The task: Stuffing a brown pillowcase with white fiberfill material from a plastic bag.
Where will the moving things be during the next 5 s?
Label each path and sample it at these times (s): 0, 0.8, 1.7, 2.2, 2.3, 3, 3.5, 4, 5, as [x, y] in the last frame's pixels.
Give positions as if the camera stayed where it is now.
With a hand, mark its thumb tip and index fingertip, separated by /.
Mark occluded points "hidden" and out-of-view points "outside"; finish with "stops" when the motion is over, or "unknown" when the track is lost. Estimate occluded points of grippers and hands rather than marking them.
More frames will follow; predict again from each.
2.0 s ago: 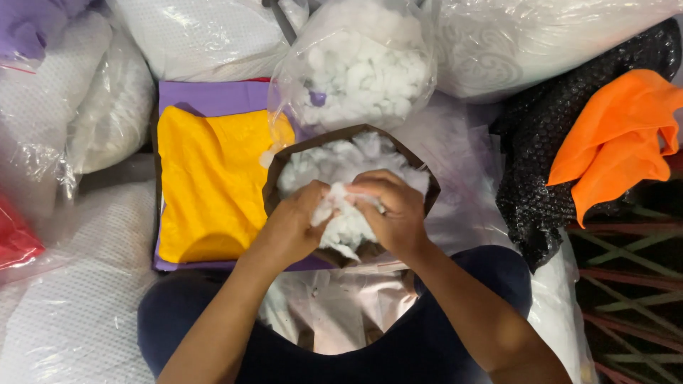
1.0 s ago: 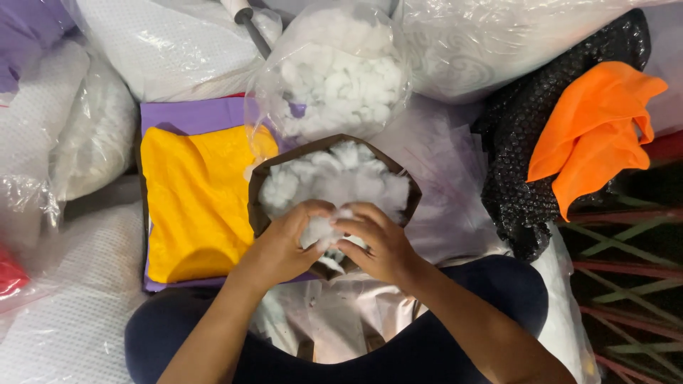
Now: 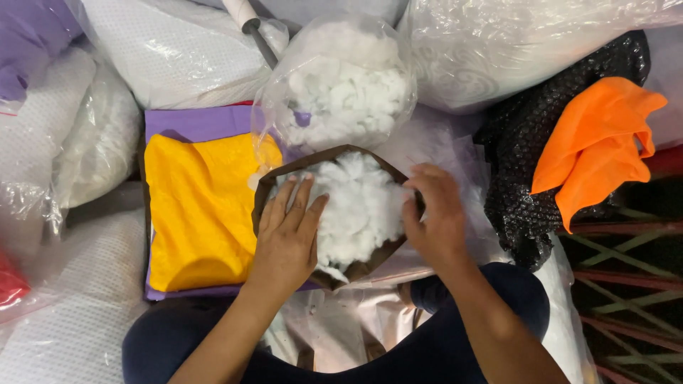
brown pillowcase: [337, 213] [333, 219] [326, 215] [318, 209] [327, 209] [325, 206] [324, 207] [330, 207] [329, 214]
left hand: [316, 216]/[328, 195] [368, 242]/[372, 210] [344, 231]/[352, 203] [237, 228]/[239, 229] [238, 227]/[241, 230] [232, 227]/[243, 226] [238, 224]/[249, 228] [237, 222]/[244, 223] [328, 224]/[328, 214]
right hand: [408, 194]/[405, 187] [415, 192]/[407, 209] [408, 180]/[406, 193] [375, 191]/[377, 182] [327, 230]/[316, 205] [302, 221]/[294, 207] [287, 229]/[272, 215] [318, 216]/[308, 187] [412, 200]/[401, 198]

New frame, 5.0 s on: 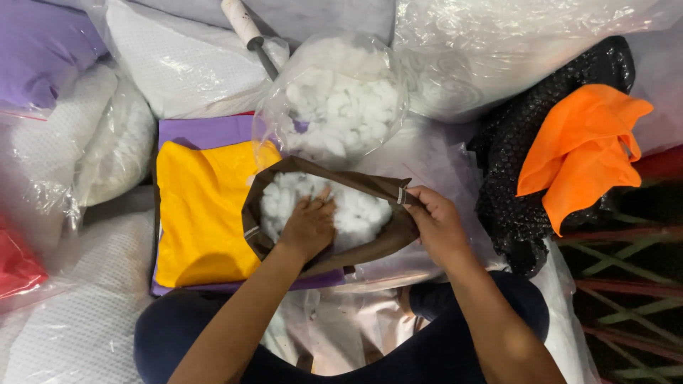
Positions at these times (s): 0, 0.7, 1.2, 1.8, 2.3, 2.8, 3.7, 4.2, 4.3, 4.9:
white fiberfill clump: hidden hidden hidden hidden hidden hidden hidden [330, 132] [324, 126] [321, 176]
left hand: [329, 228]/[330, 219] [368, 236]/[368, 222] [334, 233]/[338, 199] [284, 192]/[287, 169] [287, 191]/[292, 186] [287, 173]/[265, 131] [307, 199]/[310, 181] [289, 173]/[283, 147] [294, 173]/[272, 132] [332, 209]/[317, 157]
right hand: [410, 204]/[399, 202] [399, 196]/[390, 207] [410, 187]/[408, 200] [406, 166]/[404, 154] [359, 139]/[343, 125] [345, 117]/[346, 110] [359, 137]/[355, 125] [358, 132]/[352, 126] [356, 134]/[351, 126] [326, 198]/[323, 198]

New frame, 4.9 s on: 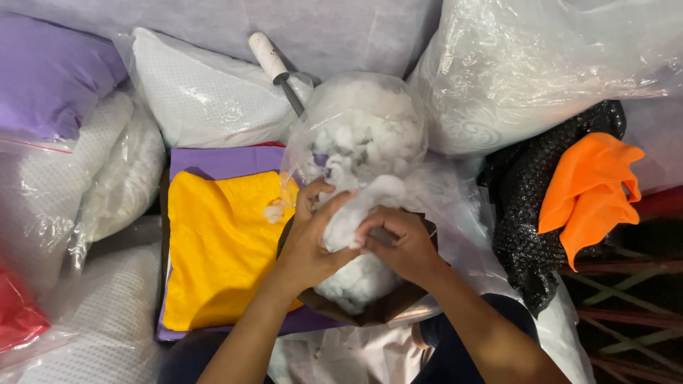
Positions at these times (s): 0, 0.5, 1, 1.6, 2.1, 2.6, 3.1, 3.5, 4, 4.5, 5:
white fiberfill clump: [354, 213] [332, 216] [337, 231] [332, 222] [270, 219] [270, 224] [295, 230] [331, 239] [304, 225] [338, 244] [291, 224]
left hand: [365, 246]/[353, 195] [314, 218]/[305, 221] [359, 248]/[341, 224] [318, 231]/[302, 212] [268, 209]/[242, 206] [279, 223]/[254, 214] [324, 236]/[306, 222] [340, 254]/[338, 233] [338, 233]/[321, 216] [351, 250]/[343, 232] [322, 230]/[302, 214]
right hand: [360, 236]/[358, 236] [433, 189]/[438, 190] [356, 235]/[363, 212] [413, 217]/[419, 222] [418, 222]/[412, 231] [377, 257]/[363, 254] [405, 232]/[386, 213] [390, 232]/[388, 231] [385, 237]/[384, 217] [381, 239]/[379, 234] [470, 200]/[472, 204]

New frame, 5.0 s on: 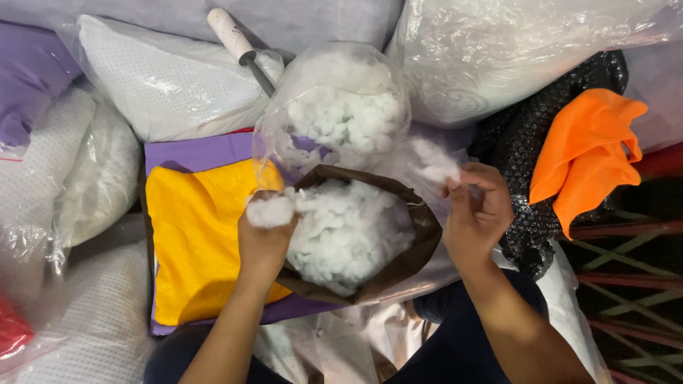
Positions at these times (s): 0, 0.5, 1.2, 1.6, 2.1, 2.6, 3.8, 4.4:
white fiberfill clump: [272, 210] [283, 217] [315, 241] [267, 210] [285, 204] [327, 234] [334, 231] [335, 225]
left hand: [305, 214]/[282, 199] [313, 219]/[301, 206] [339, 244]/[331, 230] [301, 208]/[274, 200] [287, 203]/[280, 183] [330, 253]/[329, 203] [324, 230]/[330, 221] [309, 234]/[311, 201]
right hand: [454, 173]/[455, 178] [390, 224]/[396, 230] [345, 246]/[336, 227] [385, 200]/[381, 191] [346, 221]/[339, 217] [352, 235]/[341, 227] [357, 216]/[350, 213] [367, 241]/[363, 220]

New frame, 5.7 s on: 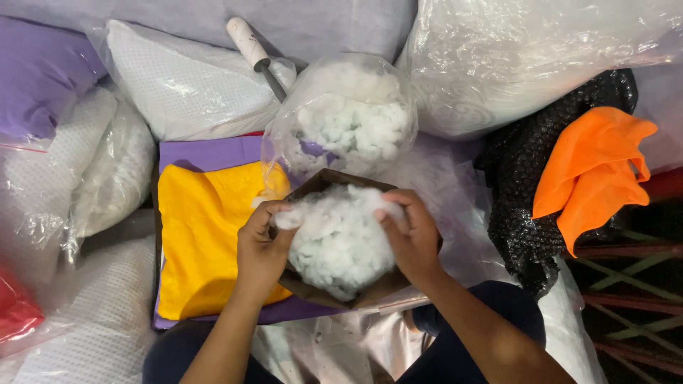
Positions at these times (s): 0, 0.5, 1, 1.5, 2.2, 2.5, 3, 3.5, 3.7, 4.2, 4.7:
left hand: [297, 221]/[292, 213] [276, 211]/[267, 211] [325, 234]/[328, 200] [321, 233]/[325, 205] [294, 221]/[292, 209] [291, 215]/[288, 213] [284, 216]/[279, 209] [318, 238]/[312, 213] [350, 265]/[344, 222] [359, 255]/[361, 224] [375, 255]/[384, 230]
right hand: [379, 209]/[384, 197] [400, 220]/[388, 206] [339, 230]/[333, 213] [338, 237]/[330, 208] [317, 259]/[297, 238] [324, 248]/[304, 225] [323, 262]/[308, 239] [343, 255]/[332, 224] [357, 250]/[349, 223] [414, 204]/[407, 194] [393, 205]/[391, 201]

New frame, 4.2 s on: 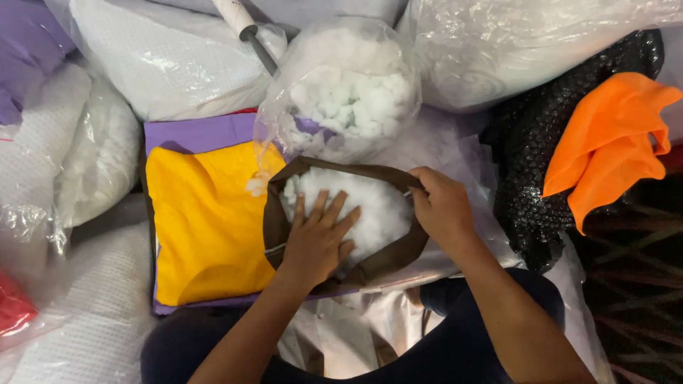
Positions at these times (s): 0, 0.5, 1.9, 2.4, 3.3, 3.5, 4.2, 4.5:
small white fiberfill tuft: hidden hidden hidden hidden hidden [324, 85] [326, 223] [337, 203]
left hand: [358, 239]/[359, 207] [374, 239]/[383, 213] [269, 236]/[258, 207] [258, 217]/[247, 199] [303, 222]/[314, 206] [305, 224]/[315, 210] [330, 241]/[328, 192] [310, 215]/[310, 201]
right hand: [415, 185]/[407, 174] [392, 186]/[390, 183] [318, 226]/[296, 203] [319, 241]/[305, 232] [318, 118]/[357, 78] [310, 85]/[322, 81] [344, 241]/[331, 214] [400, 202]/[387, 191]

